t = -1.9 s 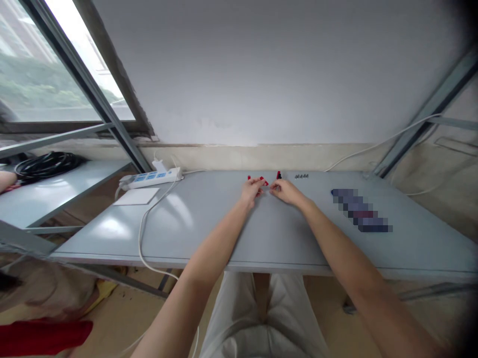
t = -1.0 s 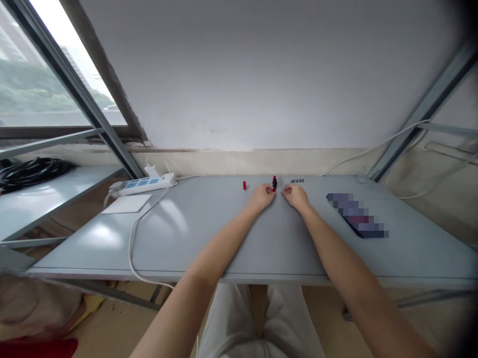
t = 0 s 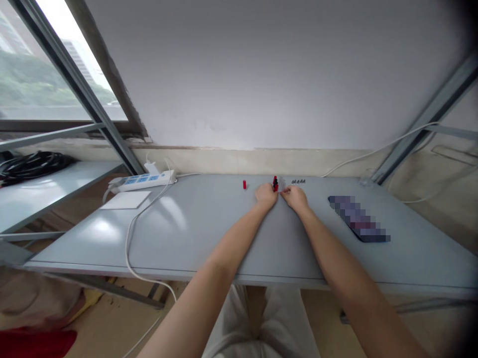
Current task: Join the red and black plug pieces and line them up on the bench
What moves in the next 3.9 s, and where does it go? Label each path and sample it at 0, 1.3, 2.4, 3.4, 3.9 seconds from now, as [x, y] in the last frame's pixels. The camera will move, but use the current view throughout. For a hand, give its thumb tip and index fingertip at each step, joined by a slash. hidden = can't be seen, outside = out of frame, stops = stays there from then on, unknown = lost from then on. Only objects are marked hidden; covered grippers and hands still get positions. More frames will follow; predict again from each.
red plug piece: [244, 184] hidden [264, 192] [258, 190] [259, 190]
left hand: [277, 192]/[274, 192] [250, 192]/[246, 175] [260, 191]/[260, 189] [255, 191]/[254, 189] [256, 191]/[255, 189]
right hand: [281, 193]/[283, 193] [281, 193]/[283, 192] [267, 188]/[269, 196] [268, 193]/[266, 191] [275, 190]/[273, 188]

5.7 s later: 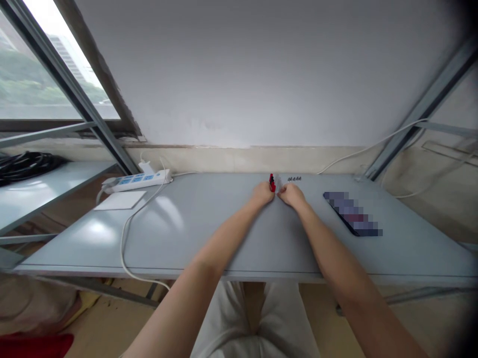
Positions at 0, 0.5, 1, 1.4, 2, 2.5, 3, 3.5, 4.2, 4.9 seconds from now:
red plug piece: [272, 187] [270, 189] [269, 190] [267, 192] [261, 191] [262, 192] [259, 191] [260, 192] [249, 186] [238, 185]
left hand: [274, 194]/[272, 193] [274, 194]/[278, 188] [270, 193]/[277, 191] [264, 194]/[268, 193] [256, 194]/[257, 193] [258, 194]/[258, 194] [254, 192]/[255, 190] [255, 193]/[256, 191] [252, 189]/[248, 192] [241, 191]/[238, 192]
right hand: [278, 195]/[280, 195] [278, 195]/[280, 195] [277, 194]/[280, 196] [276, 193]/[279, 193] [277, 194]/[275, 193] [280, 195]/[278, 194] [275, 194]/[272, 193] [268, 194]/[264, 192] [257, 197]/[254, 192] [261, 195]/[259, 197]

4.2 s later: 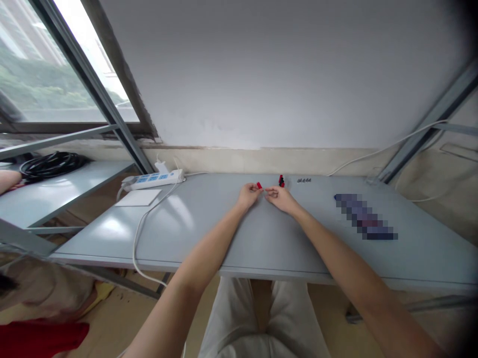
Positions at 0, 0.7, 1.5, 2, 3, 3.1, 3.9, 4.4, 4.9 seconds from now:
red plug piece: [259, 186] [248, 185] stops
red plug piece: [281, 187] [281, 187] [281, 187] [281, 187] [269, 188] [267, 193] [268, 191] stops
left hand: [261, 189]/[258, 192] [250, 191]/[247, 192] [251, 187]/[247, 189] [274, 195]/[274, 191] [266, 189]/[265, 189] [263, 191]/[262, 192] [265, 191]/[264, 191] stops
right hand: [266, 197]/[264, 192] [270, 195]/[268, 197] [287, 193]/[291, 192] [287, 191]/[290, 191] [287, 191]/[289, 190] [287, 191]/[289, 190] [284, 194]/[283, 192] [283, 194]/[282, 192] [276, 195]/[272, 190]

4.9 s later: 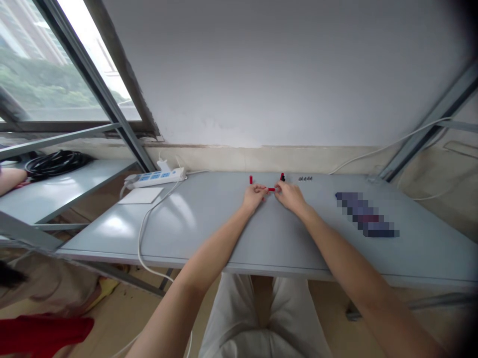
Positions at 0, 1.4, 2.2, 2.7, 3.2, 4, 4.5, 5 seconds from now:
red plug piece: [272, 189] [256, 179] stops
black plug piece: [282, 183] [282, 183] [282, 183] [282, 183] [282, 182] [274, 189] [270, 188] [270, 187]
left hand: [268, 189]/[268, 191] [242, 180]/[244, 181] [246, 179]/[249, 181] [266, 188]/[268, 185] [280, 191]/[284, 177] [269, 190]/[267, 191] [265, 190]/[263, 191] [264, 190]/[263, 190]
right hand: [277, 193]/[273, 188] [256, 185]/[256, 185] [270, 188]/[268, 189] [289, 193]/[289, 191] [287, 196]/[288, 191] [284, 194]/[284, 188] [283, 192]/[281, 192] [284, 183]/[285, 184]

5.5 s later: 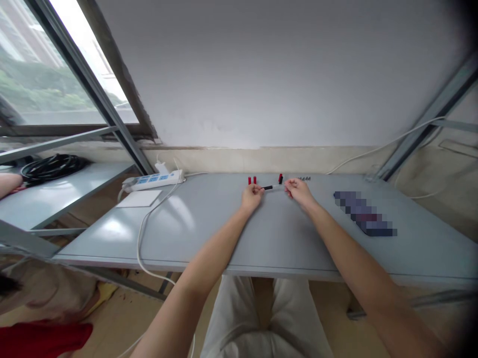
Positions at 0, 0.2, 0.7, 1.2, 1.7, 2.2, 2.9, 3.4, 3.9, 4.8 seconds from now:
black plug piece: [268, 187] [268, 187] [273, 188] [271, 188] [275, 190] [278, 188] [262, 180] stops
left hand: [263, 190]/[262, 191] [263, 189]/[262, 190] [271, 192]/[269, 193] [267, 190]/[265, 189] [271, 190]/[271, 188] [266, 197]/[269, 198] [261, 196]/[262, 198] [261, 198]/[261, 198] [261, 198]/[261, 198] [282, 189]/[282, 174]
right hand: [283, 182]/[286, 185] [282, 181]/[285, 185] [276, 185]/[279, 187] [275, 188]/[276, 187] [278, 194]/[276, 192] [277, 194]/[278, 192] [262, 187]/[262, 187] [260, 187]/[260, 186] [267, 189]/[266, 185] [286, 192]/[284, 188]

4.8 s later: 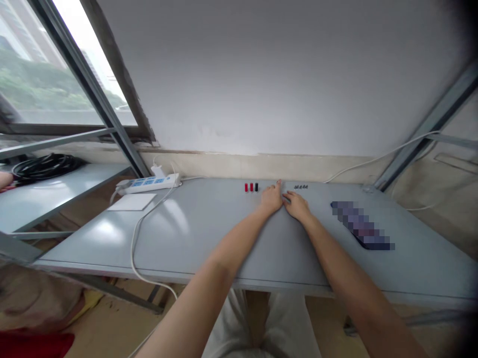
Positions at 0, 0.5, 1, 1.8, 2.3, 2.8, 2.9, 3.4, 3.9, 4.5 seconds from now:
black plug piece: [275, 191] [274, 194] [270, 198] [269, 198] [269, 196] [272, 198] [271, 198] [268, 197] [271, 193] [263, 187]
left hand: [279, 196]/[279, 181] [272, 195]/[272, 193] [265, 199]/[265, 198] [264, 200]/[264, 199] [265, 199]/[265, 198] [269, 201]/[267, 199] [269, 200]/[267, 199] [262, 196]/[263, 193] [261, 193]/[262, 191] [251, 190]/[252, 192]
right hand: [283, 200]/[281, 195] [281, 200]/[279, 195] [278, 197]/[278, 192] [282, 192]/[281, 193] [284, 189]/[284, 194] [275, 192]/[277, 196] [275, 192]/[277, 196] [271, 202]/[269, 200] [272, 200]/[271, 199] [263, 192]/[263, 192]

